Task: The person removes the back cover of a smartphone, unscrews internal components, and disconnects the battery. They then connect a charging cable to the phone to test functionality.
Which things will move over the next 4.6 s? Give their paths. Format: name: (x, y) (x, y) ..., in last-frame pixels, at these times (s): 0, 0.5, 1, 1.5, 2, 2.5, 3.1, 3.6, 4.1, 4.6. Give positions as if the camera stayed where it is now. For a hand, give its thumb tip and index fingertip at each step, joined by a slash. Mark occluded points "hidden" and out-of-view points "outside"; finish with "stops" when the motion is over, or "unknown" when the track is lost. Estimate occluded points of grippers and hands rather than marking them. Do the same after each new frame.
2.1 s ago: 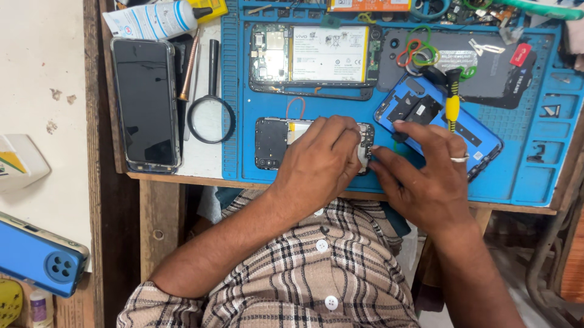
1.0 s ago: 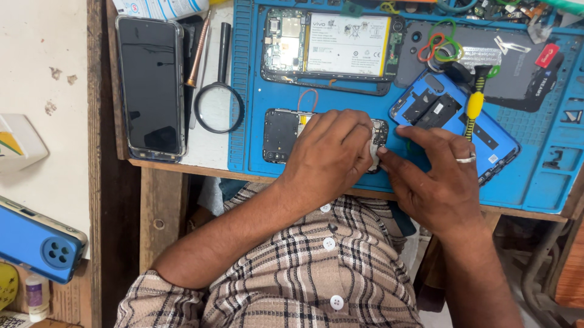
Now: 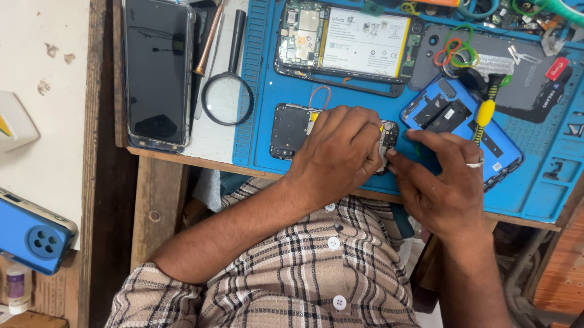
opened smartphone with exposed battery: (321, 137) (323, 137) (323, 136) (327, 136) (329, 139) (331, 138) (333, 137) stops
yellow and black screwdriver: (485, 114) (485, 114) (485, 114) (487, 113) (530, 119) (456, 214) (408, 214) stops
right hand: (397, 167)/(391, 157) (389, 168)/(394, 145) (390, 164)/(391, 147) (455, 139)/(468, 136) (509, 138)/(549, 111) (427, 189)/(459, 192) (390, 183)/(412, 195) stops

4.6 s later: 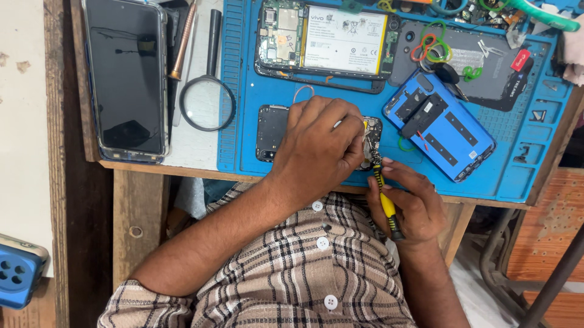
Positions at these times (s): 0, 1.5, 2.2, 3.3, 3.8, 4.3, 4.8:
opened smartphone with exposed battery: (316, 138) (317, 142) (323, 171) (312, 192) (310, 182) (318, 180) (320, 181)
yellow and black screwdriver: (387, 205) (497, 185) (457, 214) outside stops
left hand: (359, 139)/(355, 136) (308, 188)/(320, 122) (301, 194)/(319, 149) (316, 209)/(373, 133) (312, 189)/(357, 147) (322, 189)/(365, 152) (321, 179)/(371, 158)
right hand: (368, 178)/(389, 190) (479, 161)/(487, 158) (463, 180)/(471, 160) (370, 226)/(374, 207) (360, 224)/(358, 210) (359, 216)/(360, 210) (356, 222)/(356, 216)

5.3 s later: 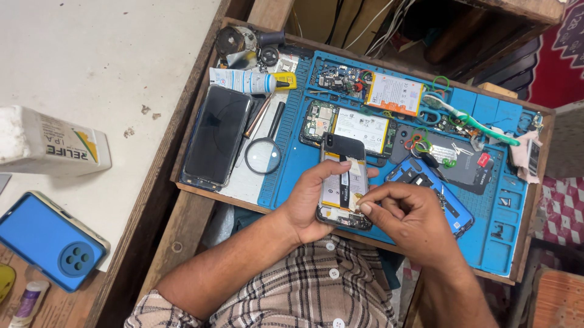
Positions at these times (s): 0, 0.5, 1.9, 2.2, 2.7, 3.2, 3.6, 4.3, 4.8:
opened smartphone with exposed battery: (344, 180) (347, 177) (345, 174) (347, 172) stops
left hand: (344, 162)/(374, 174) (345, 167)/(380, 166) (351, 158)/(373, 160) (352, 155)/(373, 161) (350, 151)/(368, 160) (347, 149)/(365, 161) (347, 147)/(368, 160) (345, 149)/(367, 153) (350, 152)/(370, 151)
right hand: (364, 209)/(361, 204) (365, 217)/(365, 211) (367, 214)/(366, 209) (370, 211)/(369, 208) (368, 205)/(367, 203) (368, 200)/(364, 200) (373, 203)/(370, 200) (367, 224)/(375, 204) (362, 223)/(375, 200)

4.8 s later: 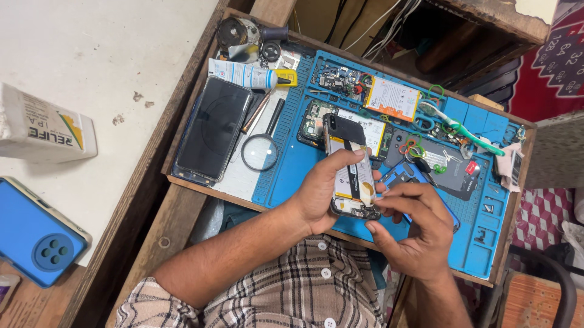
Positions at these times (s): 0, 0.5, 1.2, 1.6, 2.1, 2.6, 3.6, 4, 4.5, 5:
left hand: (356, 152)/(373, 152) (355, 153)/(371, 157) (356, 155)/(369, 160) (362, 161)/(372, 162) (363, 163)/(374, 157) (358, 160)/(375, 158) (363, 164)/(376, 164) (372, 205)/(386, 159) (364, 209)/(381, 172) (365, 209)/(383, 181)
right hand: (365, 222)/(380, 199) (370, 219)/(376, 200) (368, 218)/(376, 204) (370, 227)/(375, 206) (374, 216)/(373, 205) (375, 209)/(374, 205) (372, 208)/(369, 209) (376, 210)/(379, 204) (379, 227)/(385, 220) (374, 221)/(375, 217)

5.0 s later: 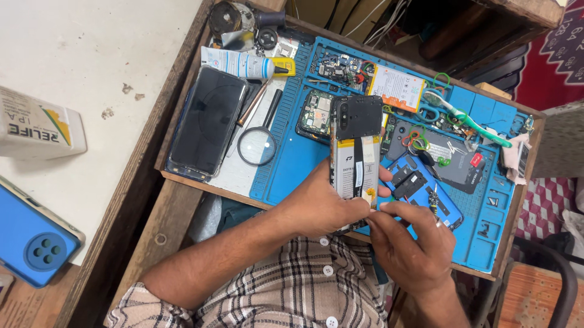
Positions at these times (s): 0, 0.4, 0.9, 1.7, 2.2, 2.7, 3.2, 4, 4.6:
opened smartphone with exposed battery: (355, 162) (355, 164) (356, 159) (349, 155) (347, 156) (348, 155) (341, 156) (343, 159) (327, 169)
left hand: (366, 205)/(385, 176) (372, 204)/(387, 176) (369, 181)/(378, 158) (364, 170)/(375, 157) (365, 173)/(375, 158) (365, 174)/(373, 157) (382, 178)/(372, 154) (386, 213)/(353, 127) (360, 208)/(341, 137)
right hand: (374, 216)/(376, 212) (378, 215)/(378, 210) (382, 207)/(387, 199) (374, 211)/(386, 197) (371, 210)/(386, 196) (372, 211)/(388, 193) (372, 206)/(382, 195) (381, 202)/(384, 202) (372, 212)/(368, 210)

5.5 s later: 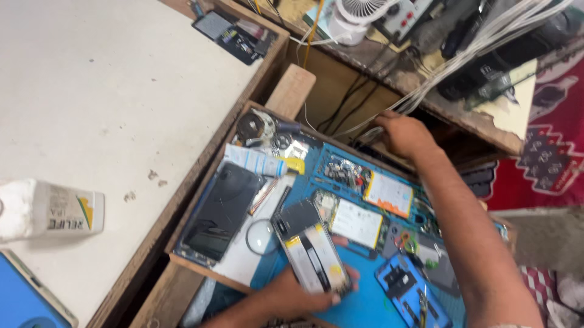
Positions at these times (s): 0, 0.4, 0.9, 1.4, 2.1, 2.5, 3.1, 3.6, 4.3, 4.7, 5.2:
opened smartphone with exposed battery: (312, 251) (319, 257) (324, 260) (331, 234) (339, 174) (433, 98) (394, 108) (441, 193) (435, 194) (348, 134) (348, 147)
bunch of white charging cables: (429, 84) (413, 86) (410, 82) (418, 99) (506, 83) (540, 117) (499, 136) (467, 130) (447, 110) (466, 144) (475, 128)
left hand: (333, 299)/(340, 247) (341, 289)/(359, 258) (350, 283)/(356, 248) (336, 269)/(339, 232) (375, 231)/(382, 189) (471, 133)/(472, 91) (425, 160)/(432, 125) (423, 231)/(455, 215) (417, 233)/(445, 215) (393, 163)/(386, 125) (376, 159)/(374, 131)
right hand: (385, 139)/(373, 126) (379, 128)/(372, 122) (381, 142)/(382, 136) (373, 150)/(370, 142) (567, 88)/(546, 92) (527, 131)/(508, 136) (475, 178)/(467, 166) (460, 137)/(405, 117) (432, 117)/(418, 115) (535, 70)/(537, 62) (505, 140)/(501, 132)

